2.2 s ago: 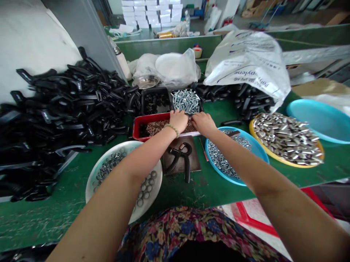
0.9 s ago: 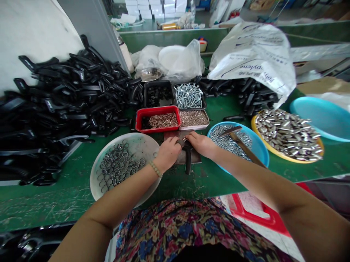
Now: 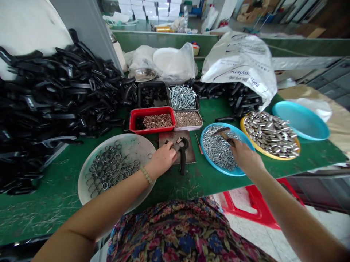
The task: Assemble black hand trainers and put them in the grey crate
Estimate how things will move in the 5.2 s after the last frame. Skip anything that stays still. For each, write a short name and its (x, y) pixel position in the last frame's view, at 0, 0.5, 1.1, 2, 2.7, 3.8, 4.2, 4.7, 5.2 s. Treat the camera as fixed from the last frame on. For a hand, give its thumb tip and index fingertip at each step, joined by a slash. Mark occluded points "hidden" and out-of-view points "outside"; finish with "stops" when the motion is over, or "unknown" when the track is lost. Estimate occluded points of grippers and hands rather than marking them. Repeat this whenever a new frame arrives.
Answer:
black hand trainer: (180, 149) (180, 150) (179, 149) (179, 149) (183, 149) (180, 152) (178, 150) (176, 147) (190, 151)
wooden-handled hammer: (231, 142) (197, 140) (210, 148) (216, 148) (214, 151) (206, 151) (231, 139) (239, 154) (239, 154)
left hand: (177, 153)/(174, 155) (176, 153)/(174, 155) (174, 135)/(171, 135) (187, 113)/(186, 115) (181, 143)/(181, 143) (169, 166)/(170, 162) (142, 122)/(141, 122) (149, 123)/(149, 119) (172, 146)/(172, 142)
right hand: (230, 147)/(231, 140) (199, 146)/(195, 134) (201, 153)/(196, 140) (214, 152)/(211, 143) (212, 155)/(209, 148) (200, 160)/(195, 146) (230, 147)/(233, 137) (183, 153)/(188, 154) (202, 151)/(202, 158)

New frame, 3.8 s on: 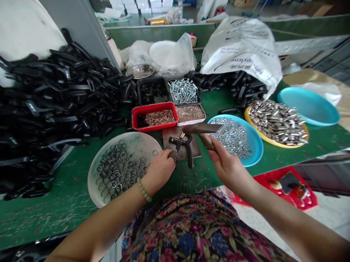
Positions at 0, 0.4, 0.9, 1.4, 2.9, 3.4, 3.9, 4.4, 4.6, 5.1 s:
black hand trainer: (184, 148) (181, 146) (179, 143) (193, 145) hidden (71, 193) stops
wooden-handled hammer: (209, 144) (234, 130) (243, 145) stops
silver bolt: hidden hidden hidden hidden hidden (203, 116) (189, 124) (183, 151) (178, 161) (175, 159)
small black knob: hidden hidden hidden hidden hidden hidden (181, 123) (179, 153) (176, 162) (180, 169)
left hand: (174, 162)/(175, 158) (142, 121)/(142, 121) (149, 121)/(150, 117) (175, 142)/(174, 137) (97, 145)/(96, 143) (159, 100)/(161, 97) (180, 124)/(181, 119) (180, 155)/(180, 151) (178, 163)/(177, 158) (161, 153)/(159, 153)
right hand: (204, 153)/(198, 140) (234, 138)/(236, 128) (187, 148)/(192, 149) (205, 144)/(206, 151) (187, 94)/(185, 95) (202, 120)/(200, 117) (189, 126)/(188, 123) (186, 146)/(186, 150) (180, 161)/(179, 155) (185, 170)/(177, 168)

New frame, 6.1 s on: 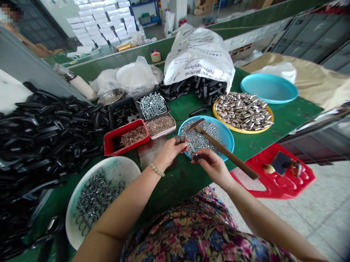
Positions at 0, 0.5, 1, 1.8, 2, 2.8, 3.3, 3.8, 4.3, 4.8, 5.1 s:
silver bolt: (192, 149) (172, 156) (159, 172) (163, 161) (165, 153) (159, 164) (162, 161) (162, 157) (160, 155) (159, 178) (165, 159)
small black knob: (196, 157) (177, 163) (167, 177) (170, 164) (173, 158) (165, 168) (166, 164) (169, 161) (167, 159) (167, 180) (170, 165)
small silver nut: (188, 143) (169, 152) (156, 169) (156, 160) (163, 151) (157, 162) (158, 159) (160, 155) (158, 154) (156, 176) (163, 156)
black slotted trainer handle: hidden hidden hidden hidden hidden hidden hidden hidden (65, 130) (134, 171) (137, 170)
left hand: (188, 145)/(189, 143) (168, 151)/(166, 151) (155, 169)/(161, 163) (148, 157)/(156, 162) (150, 156)/(157, 151) (156, 161)/(158, 158) (151, 157)/(154, 159) (96, 142)/(102, 137) (54, 128)/(60, 129) (141, 173)/(152, 154) (145, 161)/(145, 154)
right hand: (199, 159)/(196, 154) (179, 165)/(175, 160) (172, 176)/(163, 176) (170, 163)/(170, 158) (171, 161)/(171, 156) (165, 168)/(164, 165) (167, 162)/(168, 159) (170, 162)/(168, 159) (168, 160)/(168, 156) (170, 177)/(164, 177) (175, 168)/(166, 166)

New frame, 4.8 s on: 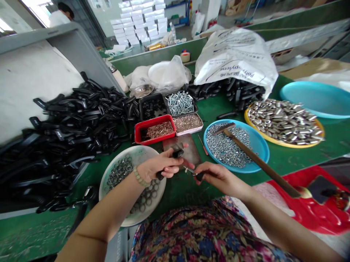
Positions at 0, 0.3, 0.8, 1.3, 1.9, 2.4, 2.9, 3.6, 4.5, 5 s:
wooden-handled hammer: (246, 151) (246, 151) (246, 151) (246, 151) (246, 151) (246, 151) (246, 151) (246, 151) (187, 145) (243, 141)
silver bolt: (190, 172) (196, 155) (192, 161) hidden hidden hidden hidden hidden hidden hidden
small black knob: (199, 176) (201, 162) (198, 166) (199, 172) (195, 164) (185, 157) (183, 158) (183, 158) (183, 156) (184, 139)
small silver nut: (188, 170) (195, 153) hidden hidden hidden hidden hidden hidden hidden hidden
black slotted trainer handle: (170, 160) (171, 161) (182, 158) (185, 164) (182, 160) (179, 150) (180, 151) (181, 152) (181, 150) (178, 148)
small copper rivet: hidden hidden hidden hidden hidden hidden (174, 135) (183, 146) hidden hidden
left hand: (180, 163)/(185, 148) (181, 153)/(177, 147) (193, 156)/(186, 148) (196, 171)/(190, 157) (193, 166)/(188, 152) (184, 159)/(186, 148) (182, 159)/(180, 144) (182, 159)/(178, 145) (182, 158)/(178, 146) (171, 135)/(182, 139)
right hand: (202, 174)/(195, 173) (207, 166)/(197, 162) (201, 167)/(197, 163) (202, 170)/(198, 165) (194, 164)/(195, 158) (162, 129)/(162, 129) (174, 133)/(176, 133) (183, 147)/(184, 148) (195, 149)/(192, 144) (249, 123)/(252, 121)

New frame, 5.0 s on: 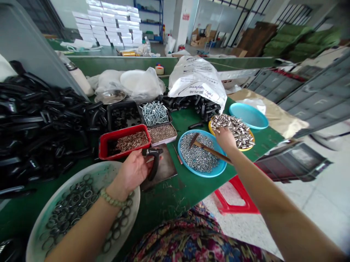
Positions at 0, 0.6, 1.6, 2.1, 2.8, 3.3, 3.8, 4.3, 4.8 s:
black slotted trainer handle: (154, 162) (151, 160) (153, 160) (157, 159) (155, 174) (154, 184) (151, 189) (152, 191) (162, 176)
silver metal spring: hidden (179, 148) (157, 156) (153, 145) (146, 154) (152, 160) (155, 163) (152, 165) (170, 167)
black curved trainer handle: hidden hidden hidden hidden (190, 122) (175, 166) (180, 185) (169, 189) (150, 162)
left hand: (146, 148)/(159, 151) (158, 153)/(150, 148) (161, 160)/(157, 150) (162, 149)/(161, 148) (150, 156)/(149, 160) (155, 164)/(154, 162) (157, 170)/(155, 170) (154, 168)/(151, 171) (159, 170)/(159, 171)
right hand: (213, 133)/(215, 132) (182, 146)/(180, 147) (158, 148)/(164, 152) (186, 118)/(189, 117) (194, 112)/(190, 114) (172, 153)/(166, 158) (162, 155)/(165, 168) (159, 153)/(158, 165) (141, 138)/(140, 141)

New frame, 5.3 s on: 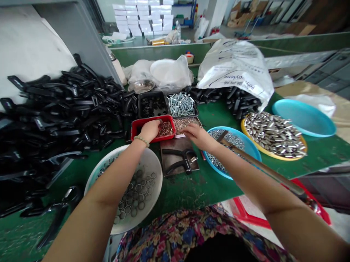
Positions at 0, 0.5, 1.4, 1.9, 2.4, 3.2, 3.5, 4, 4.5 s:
wooden-handled hammer: (244, 155) (244, 155) (244, 155) (233, 147) (206, 152) (229, 138) (226, 134) stops
black slotted trainer handle: (178, 166) (178, 166) (174, 163) (180, 163) (179, 162) (177, 153) (173, 156) (170, 161) (170, 161)
silver metal spring: (193, 160) (193, 160) (185, 155) (185, 155) (185, 155) (190, 144) (179, 148) (175, 149) (175, 149)
black curved trainer handle: (176, 152) (176, 152) (176, 151) (176, 152) (176, 152) (182, 150) (184, 163) stops
left hand: (160, 128)/(161, 127) (176, 141)/(178, 139) (169, 155)/(169, 139) (178, 154)/(181, 152) (175, 165)/(176, 158) (178, 158)/(179, 158) (176, 155)/(177, 159) (182, 122)/(180, 124) (181, 119)/(180, 119)
right hand: (184, 134)/(179, 134) (198, 155)/(197, 157) (193, 153)/(190, 145) (227, 148)/(229, 143) (201, 155)/(198, 151) (212, 137)/(211, 132) (186, 123)/(187, 123) (187, 126)/(185, 126) (179, 143)/(178, 144)

